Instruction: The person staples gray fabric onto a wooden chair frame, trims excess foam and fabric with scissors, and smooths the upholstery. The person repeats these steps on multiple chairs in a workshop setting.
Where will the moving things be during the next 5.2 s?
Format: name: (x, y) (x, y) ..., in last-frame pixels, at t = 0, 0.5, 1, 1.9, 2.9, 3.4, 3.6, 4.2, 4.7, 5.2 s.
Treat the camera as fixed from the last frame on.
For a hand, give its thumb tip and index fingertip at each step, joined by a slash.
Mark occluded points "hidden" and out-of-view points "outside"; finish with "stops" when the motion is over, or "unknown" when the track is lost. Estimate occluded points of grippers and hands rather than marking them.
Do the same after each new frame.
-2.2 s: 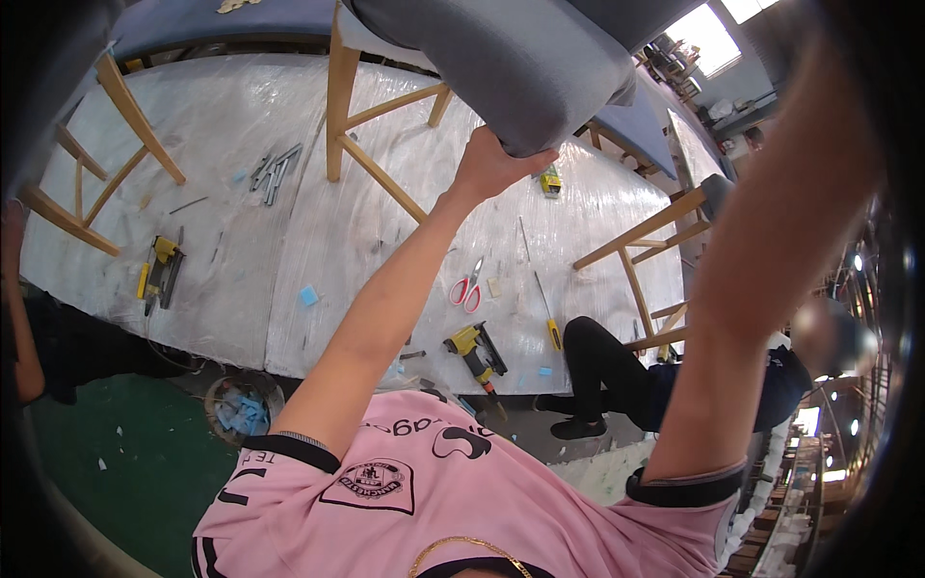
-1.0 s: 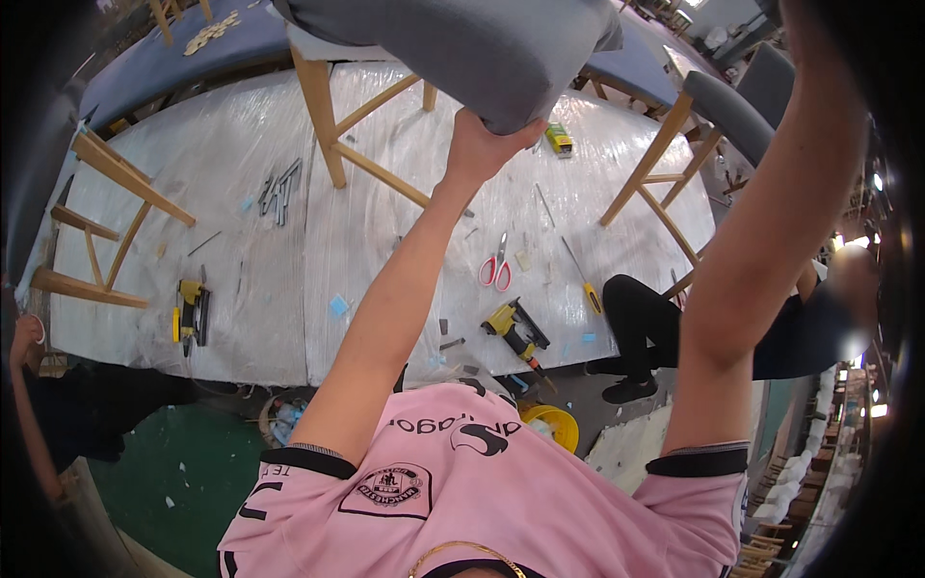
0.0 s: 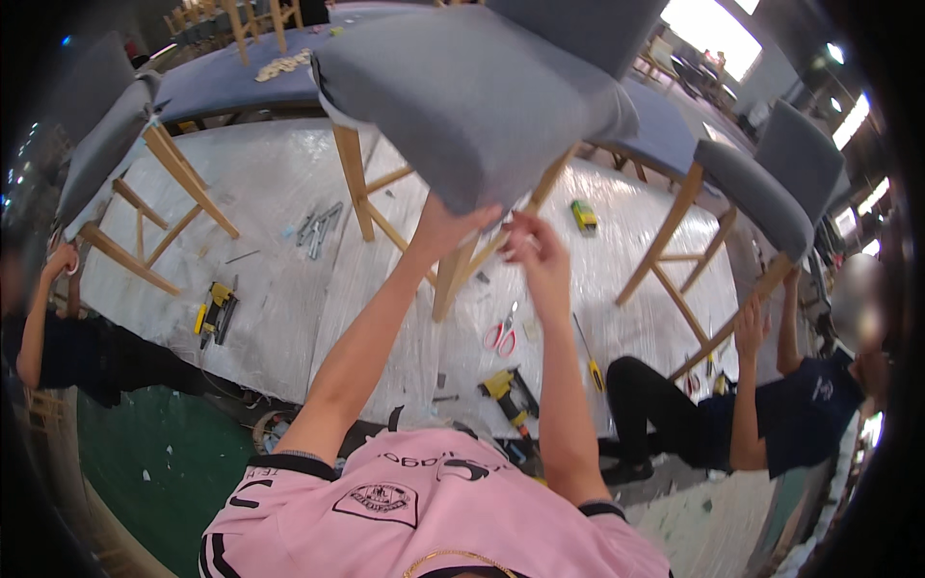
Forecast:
long yellow-handled screwdriver: (590, 357) (590, 357) (590, 357) (590, 357) (590, 357) (587, 357) (572, 362) (538, 269) (532, 278) (539, 422)
gray chair seat fabric: (477, 98) (494, 125) (515, 139) (525, 157) (513, 141) (520, 177) (523, 175) (542, 142) (536, 144) (542, 111)
left hand: (500, 208)/(474, 169) (481, 234)/(446, 223) (471, 230)/(441, 241) (472, 258)/(449, 224) (486, 238)/(476, 231) (493, 219)/(480, 210) (492, 215)/(476, 206) (494, 218)/(476, 211) (483, 235)/(479, 227) (491, 231)/(490, 229)
right hand: (518, 229)/(521, 212) (437, 261)/(452, 269) (442, 261)/(450, 269) (492, 356)/(499, 357) (459, 240)/(460, 241) (577, 379)/(587, 373) (565, 364)/(565, 358) (524, 281)/(521, 286) (526, 294)/(520, 304) (563, 411)/(556, 409)

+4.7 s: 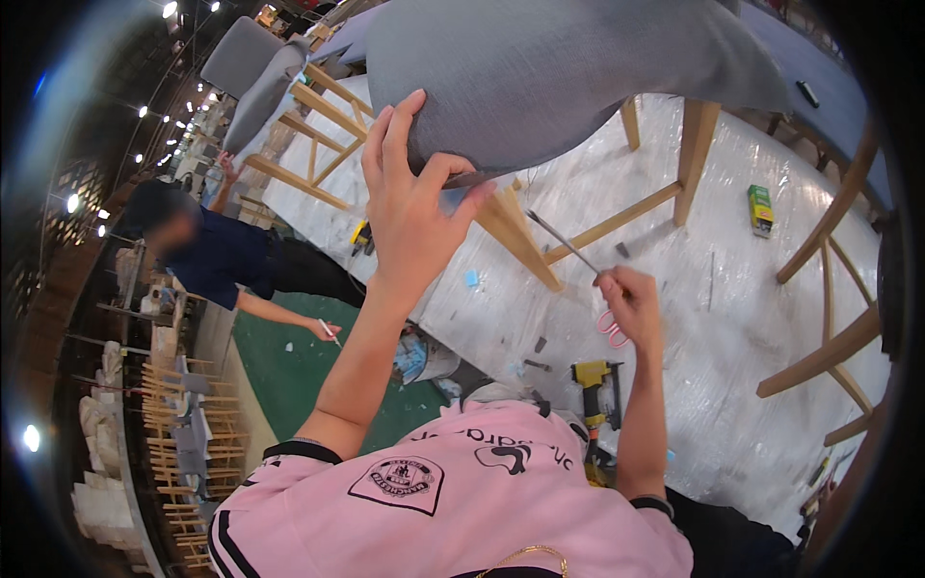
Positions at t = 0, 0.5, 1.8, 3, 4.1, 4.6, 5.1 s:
long yellow-handled screwdriver: (584, 260) (614, 434) (550, 207) (565, 188) (563, 201) (550, 213) (551, 215)
gray chair seat fabric: (542, 79) (534, 35) (527, 61) (502, 73) (502, 67) stops
left hand: (483, 196)/(462, 187) (491, 192)/(474, 189) (486, 205)/(473, 194) (478, 136)/(435, 96) stops
right hand: (602, 280)/(601, 291) (651, 436)/(647, 429) (568, 219)/(580, 227) (562, 193)/(591, 213) (552, 209)/(573, 232) (537, 221)/(550, 251) (530, 224)/(544, 253)

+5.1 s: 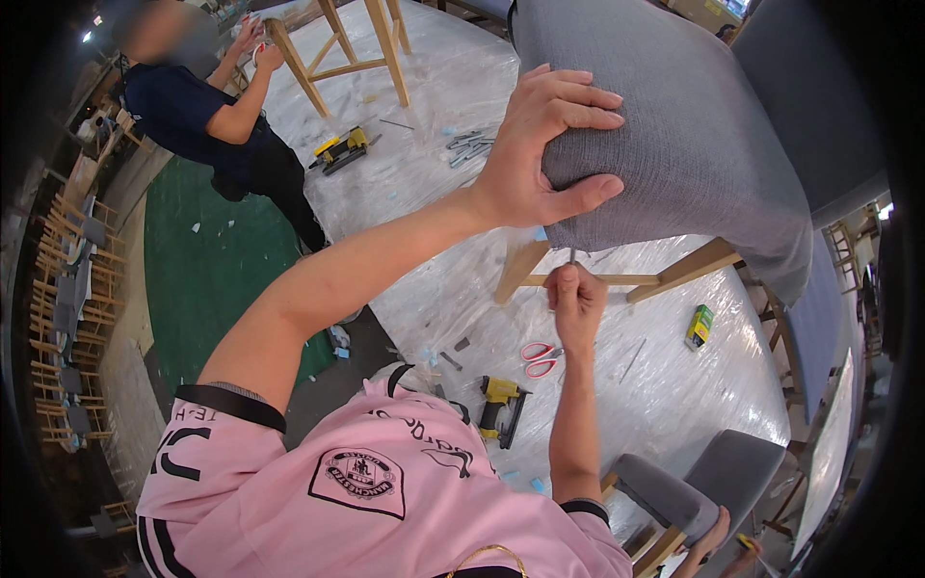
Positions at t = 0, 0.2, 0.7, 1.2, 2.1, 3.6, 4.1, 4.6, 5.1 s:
long yellow-handled screwdriver: (572, 259) (599, 257) (565, 328) (581, 390) stops
gray chair seat fabric: (668, 144) (662, 140) (676, 110) (669, 105) (645, 111) (680, 127) (637, 144) (674, 174) (649, 168)
left hand: (609, 185)/(614, 127) (614, 188)/(613, 128) (615, 189)/(620, 137) (714, 235)/(740, 164) (529, 171)/(537, 210) (682, 209)/(684, 114) (662, 133)/(651, 85) (647, 99)/(634, 59) (533, 193)/(520, 118)
right hand: (563, 263)/(550, 289) (590, 261)/(589, 285) (562, 342)/(551, 360) (579, 363)/(589, 359) (567, 209)/(527, 249) (529, 241)/(505, 279) (525, 226)/(506, 263) (537, 226)/(514, 269) (545, 231)/(522, 269)

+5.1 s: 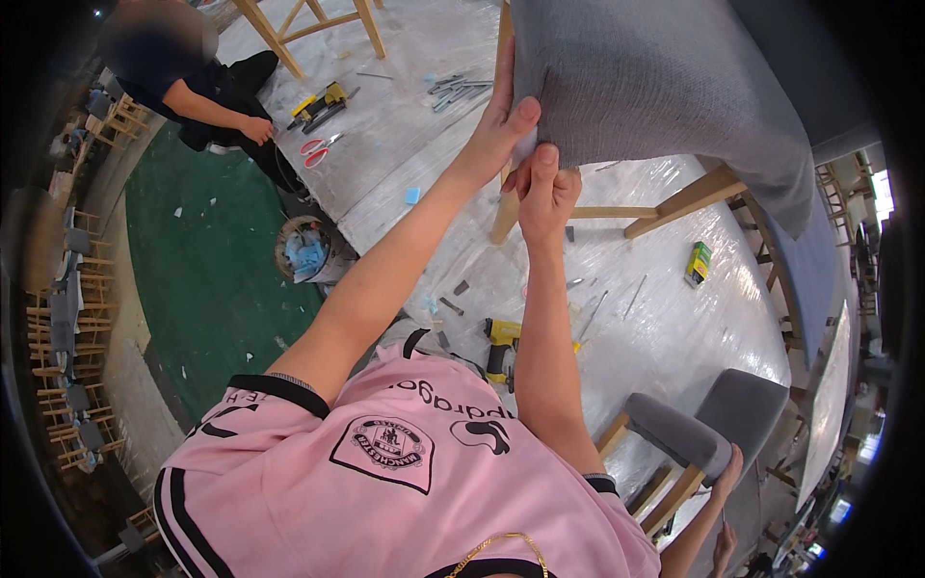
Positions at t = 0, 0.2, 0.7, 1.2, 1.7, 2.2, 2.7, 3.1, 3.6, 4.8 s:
small tan cardboard piece: (571, 315) (571, 315) (571, 315) (571, 315) (571, 315) (571, 315) (571, 315) (571, 315) (571, 315) (589, 298)
gray chair seat fabric: (650, 87) (647, 83) (603, 104) (648, 85) (647, 74) (642, 79) (637, 82) (649, 59) (582, 67) (638, 88)
left hand: (535, 107)/(511, 43) (536, 116)/(512, 44) (484, 106)/(500, 72) (521, 106)/(527, 95) (521, 92)/(533, 114) (526, 101)/(537, 139) (522, 108)/(539, 127) (536, 115)/(550, 112) (457, 95)/(483, 89) (561, 135)/(572, 109)
right hand: (547, 150)/(524, 194) (551, 148)/(526, 193) (525, 144)/(498, 186) (543, 149)/(519, 194) (552, 142)/(525, 192) (557, 145)/(533, 190) (551, 151)/(530, 197) (554, 146)/(532, 194) (519, 159)/(486, 188) (580, 292)/(583, 291)

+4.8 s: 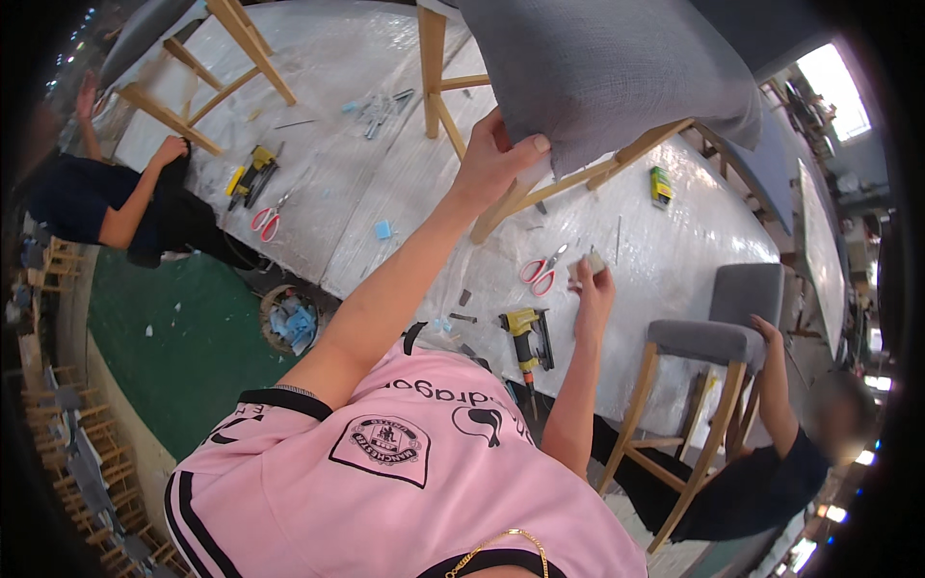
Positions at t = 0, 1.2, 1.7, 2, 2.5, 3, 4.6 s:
small tan cardboard piece: (591, 264) (533, 196) (529, 195) (541, 196) hidden hidden (571, 242)
gray chair seat fabric: (600, 75) (591, 41) (596, 41) (583, 47) (624, 60) (621, 80) (565, 26)
left hand: (546, 142)/(538, 109) (555, 144)/(548, 129) (557, 153)/(552, 134) (485, 101)/(483, 97) (627, 95)/(619, 33) (601, 113)/(612, 64) (562, 148)/(567, 137)
right hand: (583, 263)/(583, 260) (587, 157)/(544, 183) (588, 167)/(535, 186) (567, 166)/(511, 197) (549, 161)/(494, 196) (550, 176)/(503, 204) (574, 248)/(590, 228)

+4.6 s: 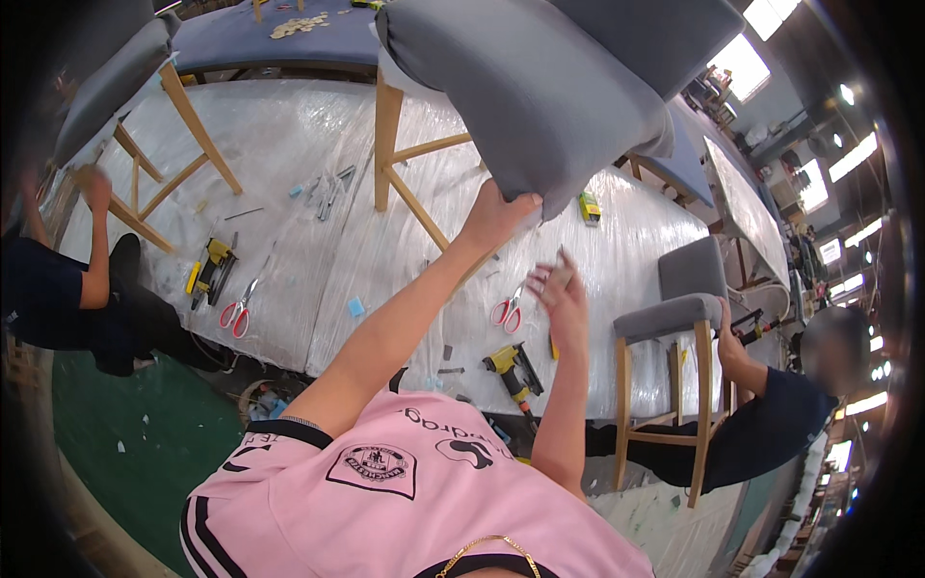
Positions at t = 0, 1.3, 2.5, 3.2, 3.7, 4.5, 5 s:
yellow pneumatic staple gun: (513, 371) (513, 371) (515, 367) (538, 310) (633, 242) (623, 274) (522, 230)
small tan cardboard piece: (561, 266) (566, 186) hidden (501, 341) (501, 341) hidden hidden
gray chair seat fabric: (528, 94) (535, 93) (546, 85) (543, 97) (536, 96) stops
left hand: (539, 195)/(536, 185) (541, 192)/(537, 184) (515, 193)/(509, 178) (504, 192)/(496, 176) (521, 189)/(516, 176) (529, 185)/(516, 173) (535, 205)/(530, 185)
right hand: (554, 272)/(559, 254) (571, 193)/(581, 187) (507, 351)/(520, 344) (520, 329)/(529, 316) (587, 245)/(591, 238) (596, 283)/(591, 250) (465, 257)/(517, 217)

